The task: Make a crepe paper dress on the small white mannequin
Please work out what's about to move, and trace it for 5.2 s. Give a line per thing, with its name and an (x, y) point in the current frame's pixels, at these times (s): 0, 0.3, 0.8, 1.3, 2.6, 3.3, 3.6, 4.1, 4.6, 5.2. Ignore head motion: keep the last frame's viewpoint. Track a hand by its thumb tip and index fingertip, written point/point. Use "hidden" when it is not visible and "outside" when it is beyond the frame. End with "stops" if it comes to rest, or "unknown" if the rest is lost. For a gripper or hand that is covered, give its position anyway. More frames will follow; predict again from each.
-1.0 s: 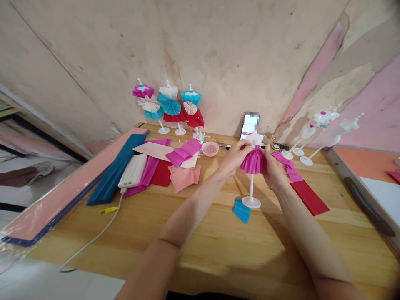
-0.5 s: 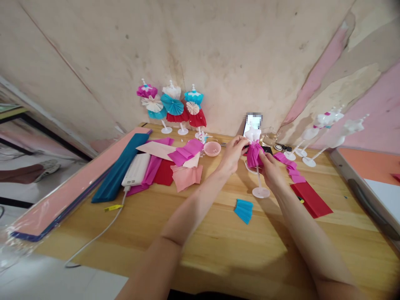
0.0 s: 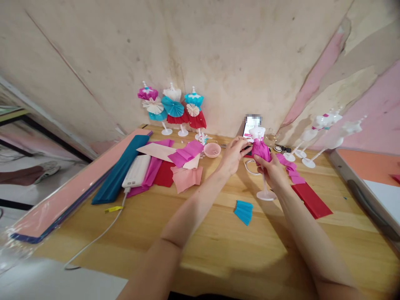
white mannequin with magenta paper skirt: (261, 157) (262, 155) (261, 155) (261, 154) (269, 151) (269, 152) (273, 149) (261, 153) (258, 153) (256, 153)
thin white tape backing strip: hidden hidden (250, 138) (247, 135) (241, 131) (237, 131) (232, 135) hidden hidden hidden
left hand: (248, 141)/(247, 142) (247, 141)/(245, 141) (247, 140)/(245, 139) (240, 135)/(240, 136) (228, 132)/(229, 133) (225, 132)/(224, 134) (223, 132)/(225, 135) (231, 150)/(234, 150) (248, 138)/(246, 140) (247, 138)/(245, 140)
right hand: (257, 156)/(261, 154) (266, 149)/(262, 151) (262, 151)/(258, 153) (265, 149)/(255, 153) (274, 150)/(263, 148) (273, 152)/(270, 145) (275, 153)/(272, 145) (268, 150)/(258, 150) (266, 150)/(256, 150) (263, 151)/(254, 152)

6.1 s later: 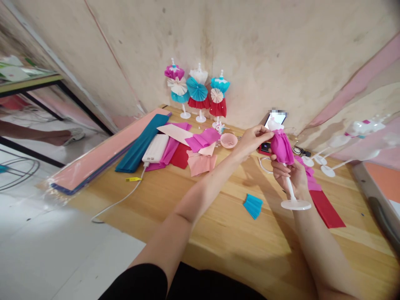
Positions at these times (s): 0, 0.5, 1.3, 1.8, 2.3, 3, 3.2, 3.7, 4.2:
white mannequin with magenta paper skirt: (283, 152) (284, 151) (286, 153) (279, 148) (253, 153) stops
small pleated turquoise crepe paper: (253, 205) (253, 205) (253, 205) (253, 205) (253, 205) (250, 208) (250, 209) (264, 202) (269, 192)
left hand: (276, 133)/(271, 136) (276, 133)/(271, 135) (276, 131)/(270, 135) (285, 148)/(283, 143) (258, 153)/(257, 146) (251, 165)/(246, 155) (250, 196)/(247, 188) (265, 212)/(265, 204) (268, 200)/(265, 195)
right hand: (284, 156)/(281, 150) (285, 162)/(279, 151) (285, 160)/(273, 154) (276, 157)/(271, 151) (255, 192)/(257, 189) (252, 211)/(251, 206) (254, 211)/(250, 205) (264, 209)/(266, 189) (271, 197)/(270, 198)

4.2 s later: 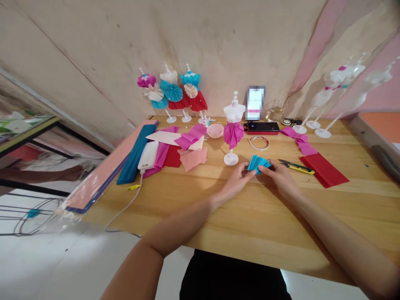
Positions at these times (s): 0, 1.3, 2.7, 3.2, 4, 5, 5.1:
white mannequin with magenta paper skirt: (233, 133) (233, 133) (233, 133) (233, 133) (234, 132) (260, 128) (260, 128)
small pleated turquoise crepe paper: (258, 164) (257, 169) (260, 166) (260, 167) (266, 138) (281, 112) (282, 113)
left hand: (258, 171)/(256, 168) (258, 177)/(255, 174) (256, 172)/(259, 177) (255, 170)/(258, 173) (233, 127)/(240, 115) (270, 121)/(264, 115) (271, 122)/(264, 116)
right hand: (261, 167)/(262, 170) (255, 171)/(257, 170) (256, 170)/(259, 167) (259, 167)/(262, 172) (264, 132)/(265, 132) (277, 106)/(278, 106) (278, 106)/(279, 105)

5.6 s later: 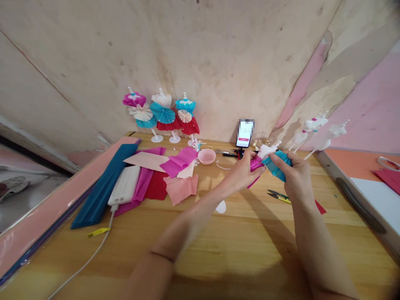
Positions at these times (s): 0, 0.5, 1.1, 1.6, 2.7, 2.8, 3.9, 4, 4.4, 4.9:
left hand: (266, 168)/(259, 159) (265, 165)/(260, 160) (264, 165)/(260, 159) (263, 165)/(260, 158) (264, 168)/(261, 159) (264, 169)/(261, 159) (259, 161)/(256, 155) (260, 160)/(256, 155) (259, 161)/(256, 155) (262, 164)/(259, 158)
right hand: (272, 157)/(272, 156) (271, 157)/(272, 157) (272, 157)/(272, 157) (277, 156)/(275, 156) (270, 159)/(270, 159) (270, 159)/(270, 159) (263, 164)/(277, 151) (265, 163)/(278, 152) (266, 163)/(271, 166) (267, 162)/(272, 166)

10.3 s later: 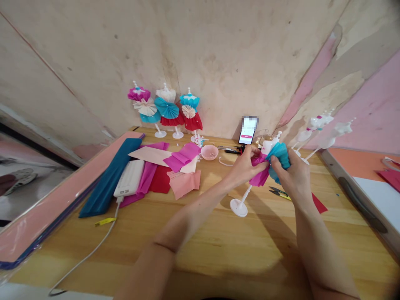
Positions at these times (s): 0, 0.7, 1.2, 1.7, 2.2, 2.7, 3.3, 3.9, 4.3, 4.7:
left hand: (271, 162)/(262, 155) (268, 160)/(261, 155) (263, 157)/(256, 152) (265, 159)/(258, 154) (269, 161)/(260, 155) (273, 163)/(261, 154) (267, 159)/(258, 153) stops

